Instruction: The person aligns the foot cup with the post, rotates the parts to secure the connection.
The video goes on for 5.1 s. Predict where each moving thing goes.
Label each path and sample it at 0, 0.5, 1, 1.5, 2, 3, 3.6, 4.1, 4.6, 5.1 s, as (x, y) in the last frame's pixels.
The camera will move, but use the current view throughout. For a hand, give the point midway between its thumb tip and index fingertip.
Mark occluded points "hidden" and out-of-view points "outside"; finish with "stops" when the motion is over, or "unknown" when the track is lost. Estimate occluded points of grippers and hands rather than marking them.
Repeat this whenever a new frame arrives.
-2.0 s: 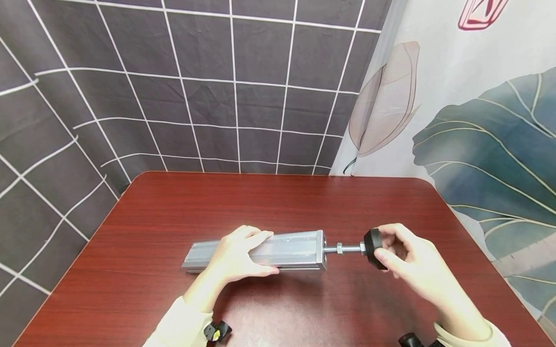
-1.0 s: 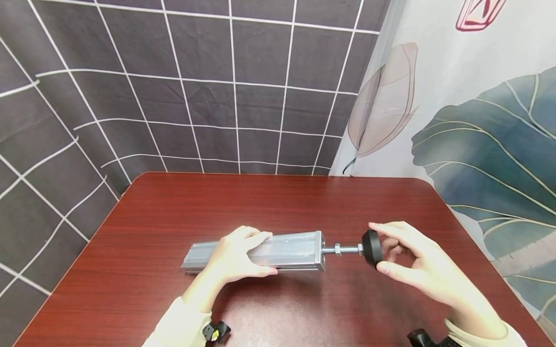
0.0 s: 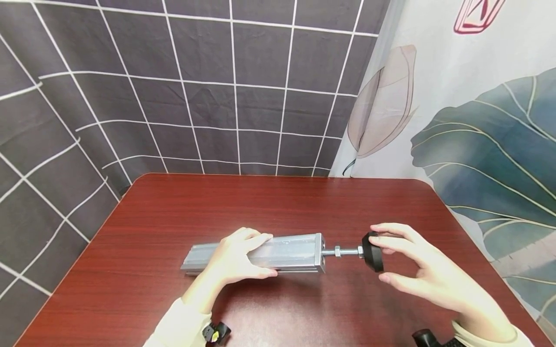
right hand: (380, 264) (379, 245) (382, 247) (378, 263) (380, 246) (381, 260) (379, 245) (388, 246) (377, 262) (380, 248)

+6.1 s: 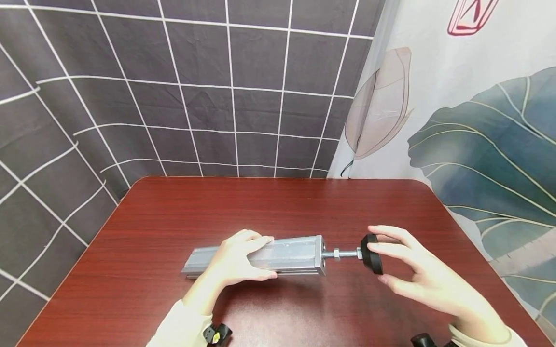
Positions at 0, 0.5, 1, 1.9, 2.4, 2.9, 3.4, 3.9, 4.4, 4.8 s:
right hand: (378, 266) (376, 253) (375, 246) (379, 235) (380, 261) (378, 256) stops

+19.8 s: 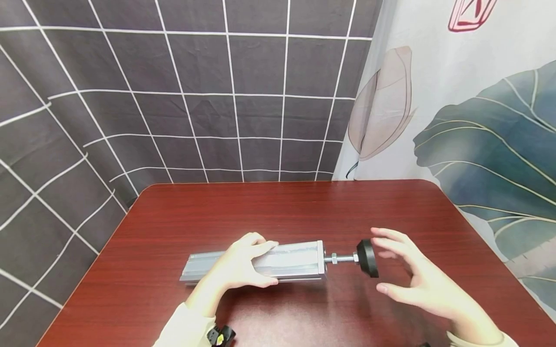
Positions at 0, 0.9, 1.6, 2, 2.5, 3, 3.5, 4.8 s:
right hand: (380, 266) (377, 251) (376, 268) (374, 262) (378, 271) (377, 264) (379, 267) (377, 269)

